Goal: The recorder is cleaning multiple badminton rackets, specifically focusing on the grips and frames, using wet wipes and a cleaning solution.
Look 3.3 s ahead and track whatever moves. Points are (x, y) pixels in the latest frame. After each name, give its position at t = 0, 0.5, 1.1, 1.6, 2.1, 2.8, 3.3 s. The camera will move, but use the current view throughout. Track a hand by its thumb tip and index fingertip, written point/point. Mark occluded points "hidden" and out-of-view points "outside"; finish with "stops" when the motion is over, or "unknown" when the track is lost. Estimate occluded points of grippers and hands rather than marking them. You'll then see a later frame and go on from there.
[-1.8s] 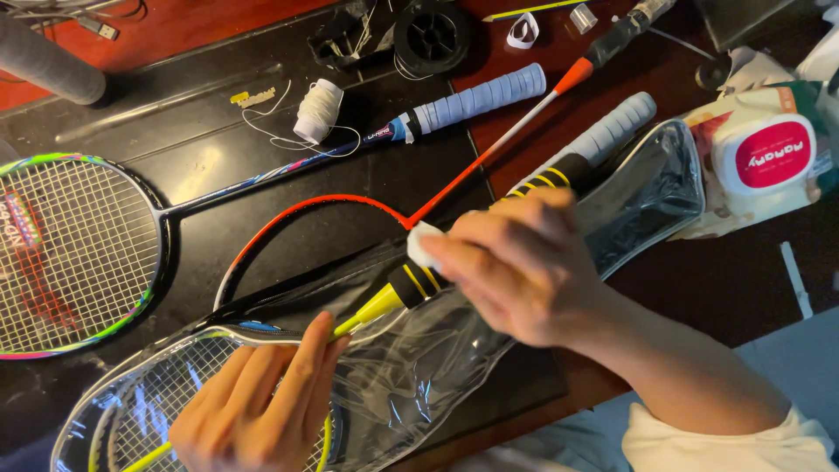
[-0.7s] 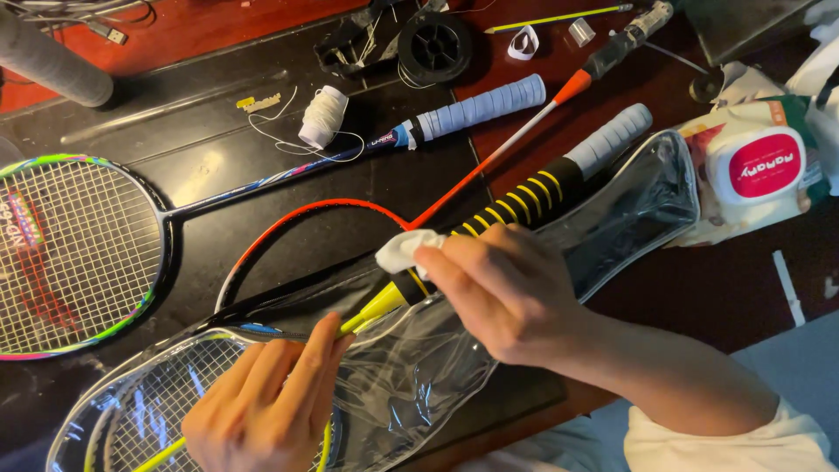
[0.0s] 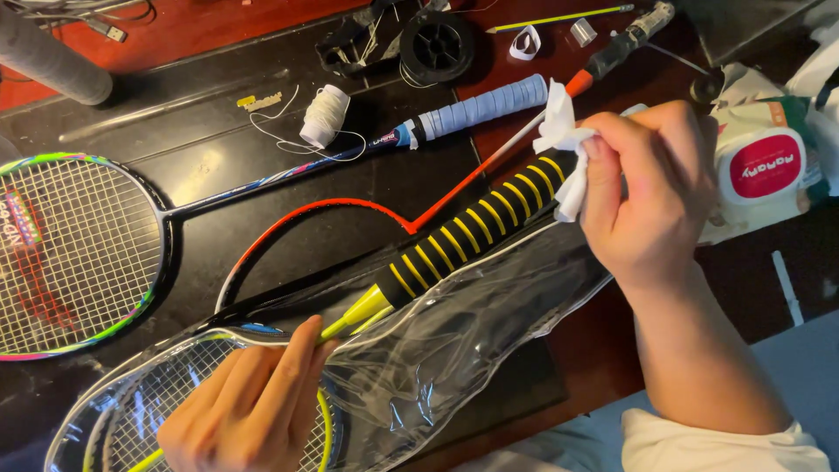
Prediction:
yellow badminton racket with black-and-yellow striped grip: (203, 420) (211, 420) (205, 416) (199, 415) (196, 426) (180, 429) (200, 425)
white wet wipe: (565, 147) (422, 256) (426, 260) (511, 195) (411, 258) (512, 164) (433, 296)
left hand: (327, 346)/(309, 317) (340, 342)/(327, 314) (344, 342)/(323, 321) (331, 343)/(304, 332) (331, 344)/(304, 346) (310, 340)/(280, 348) (315, 342)/(293, 342)
right hand: (589, 145)/(585, 139) (429, 284)/(423, 262) (425, 287)/(438, 253) (525, 188)/(535, 179) (429, 288)/(420, 269) (526, 187)/(525, 176) (433, 287)/(452, 278)

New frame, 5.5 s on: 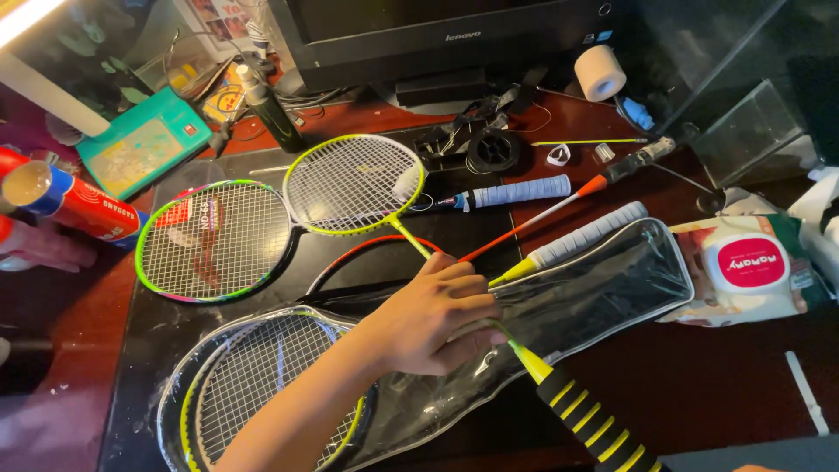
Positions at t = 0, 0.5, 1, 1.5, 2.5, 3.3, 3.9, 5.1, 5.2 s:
yellow badminton racket with black-and-yellow striped grip: (429, 256) (391, 273) (367, 284) (449, 169) (555, 195) (530, 196) (534, 196) (578, 239) (557, 220)
white wet wipe: hidden hidden hidden (491, 264) (462, 305) (450, 312) (460, 311) (570, 228) (508, 258)
left hand: (499, 340)/(490, 323) (455, 335)/(442, 301) (393, 460)/(379, 389) (393, 390)/(389, 317) (467, 367)/(462, 365) (453, 376)/(441, 381) (475, 370)/(473, 356) (494, 384)/(482, 370) (489, 376)/(479, 361)

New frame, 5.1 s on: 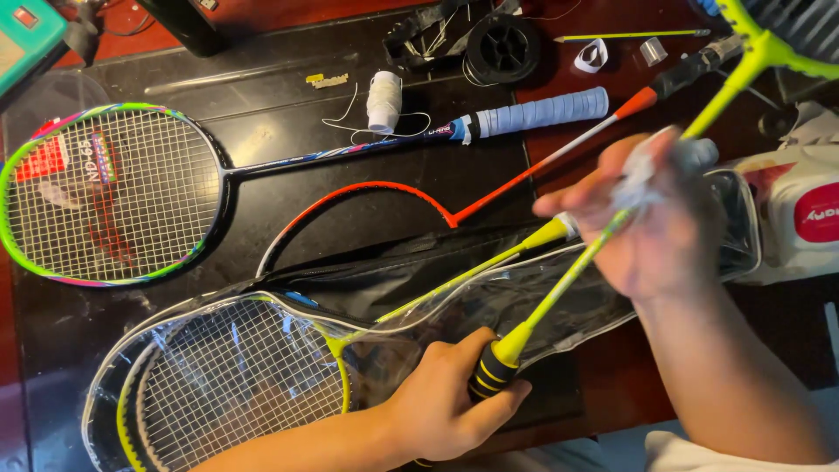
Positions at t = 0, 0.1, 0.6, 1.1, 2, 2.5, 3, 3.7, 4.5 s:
yellow badminton racket with black-and-yellow striped grip: (642, 193) (613, 164) (527, 160) (628, 232) (574, 200) (560, 190) (455, 157) (603, 215) (529, 179)
white wet wipe: (638, 181) (550, 236) (465, 326) (680, 165) (559, 237) (547, 226) (446, 311) (642, 145) (467, 316)
left hand: (519, 393)/(501, 371) (514, 385)/(497, 362) (499, 391)/(490, 392) (514, 418)/(496, 417) (507, 399)/(487, 402) (503, 391)/(486, 396) (472, 368)/(480, 356) (508, 411)/(487, 411) (489, 390)/(475, 391)
right hand: (672, 166)/(635, 173) (570, 223)/(523, 238) (467, 324)/(433, 335) (713, 132)/(660, 152) (554, 234)/(525, 237) (541, 221)/(513, 226) (449, 359)/(441, 300) (657, 144)/(636, 151) (473, 322)/(479, 320)

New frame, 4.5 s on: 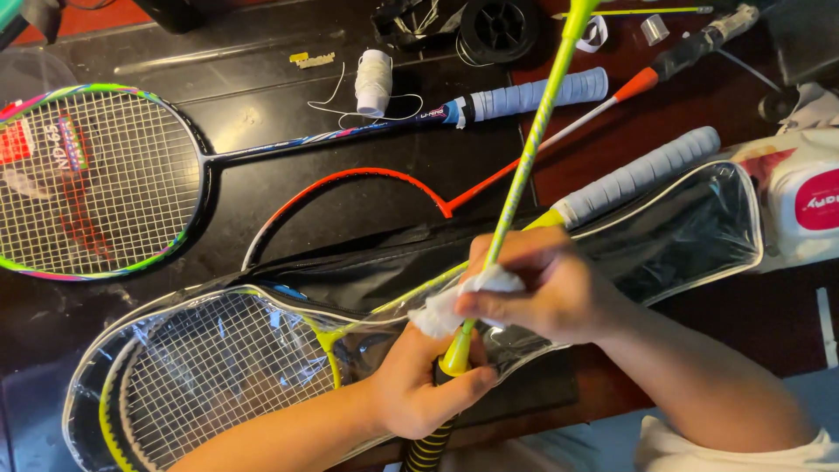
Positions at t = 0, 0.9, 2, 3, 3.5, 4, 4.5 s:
yellow badminton racket with black-and-yellow striped grip: (528, 157) (550, 206) (454, 307) (387, 345) (401, 374) (406, 376) (398, 368)
white wet wipe: (463, 302) (581, 112) (482, 229) (605, 192) (641, 158) (662, 170) (599, 202)
left hand: (485, 376)/(471, 376) (497, 423)/(474, 426) (485, 261)/(480, 252) (417, 270)/(422, 300) (455, 322)/(460, 328) (449, 349)/(443, 369) (424, 321)/(421, 348)
right hand: (470, 308)/(476, 305) (620, 107)/(591, 140) (494, 204)/(480, 218) (628, 165)/(613, 123) (656, 171)/(639, 138) (678, 165)/(669, 146) (648, 191)/(608, 177)

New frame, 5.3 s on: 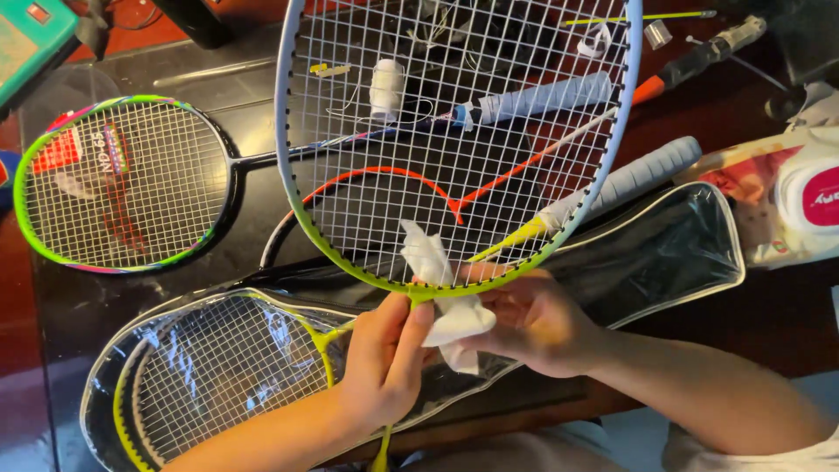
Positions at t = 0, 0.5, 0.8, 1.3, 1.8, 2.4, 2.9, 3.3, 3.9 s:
yellow badminton racket with black-and-yellow striped grip: (404, 370) (398, 369) (402, 375) (409, 384) (426, 386) (427, 388) (425, 381) (406, 371) (426, 374)
white wet wipe: (448, 302) (496, 269) (492, 277) (489, 294) (652, 198) (720, 156) (710, 145) (705, 175) (722, 140)
left hand: (421, 308)/(426, 327) (417, 314)/(418, 337) (427, 322)/(427, 349) (437, 331)/(440, 346) (459, 341)/(460, 355) (465, 361)/(471, 360) (462, 353)/(475, 336) (424, 348)/(439, 328) (463, 346)/(470, 353)
right hand: (478, 337)/(451, 280) (510, 286)/(503, 276) (507, 291)/(499, 284) (501, 307)/(499, 298) (678, 209)/(662, 189) (750, 153)/(733, 138) (760, 131)/(779, 101) (741, 161)/(742, 136) (766, 121)/(781, 101)

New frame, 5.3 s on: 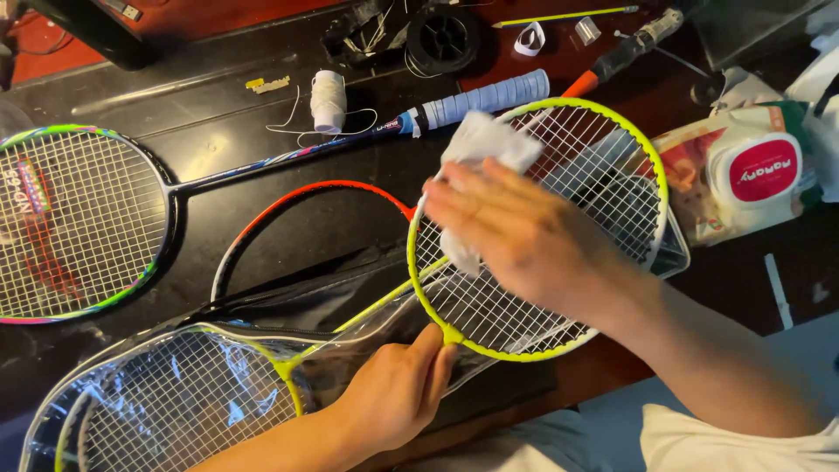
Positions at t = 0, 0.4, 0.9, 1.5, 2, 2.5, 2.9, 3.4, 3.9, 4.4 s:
yellow badminton racket with black-and-yellow striped grip: (404, 400) (405, 400) (410, 398) (406, 396) (409, 396) (407, 394) (403, 385) (395, 393) (377, 405) (387, 391)
white wet wipe: (482, 164) (585, 136) (437, 216) (519, 166) (572, 141) (435, 267) (428, 260) (588, 143) (510, 233) (347, 246)
left hand: (453, 354)/(443, 351) (453, 358)/(443, 354) (458, 358)/(444, 358) (454, 356)/(442, 355) (458, 359)/(443, 357) (453, 359)/(440, 358) (450, 346)/(443, 341) (449, 344)/(454, 346) (412, 330)/(450, 383) (420, 322)/(435, 340)
right hand: (469, 234)/(435, 206) (607, 115)/(602, 81) (437, 286)/(405, 260) (523, 157)/(498, 112) (589, 114)/(579, 85) (445, 339)/(409, 313) (439, 306)/(405, 274) (607, 124)/(585, 100) (531, 223)/(536, 188) (378, 309)/(350, 293)

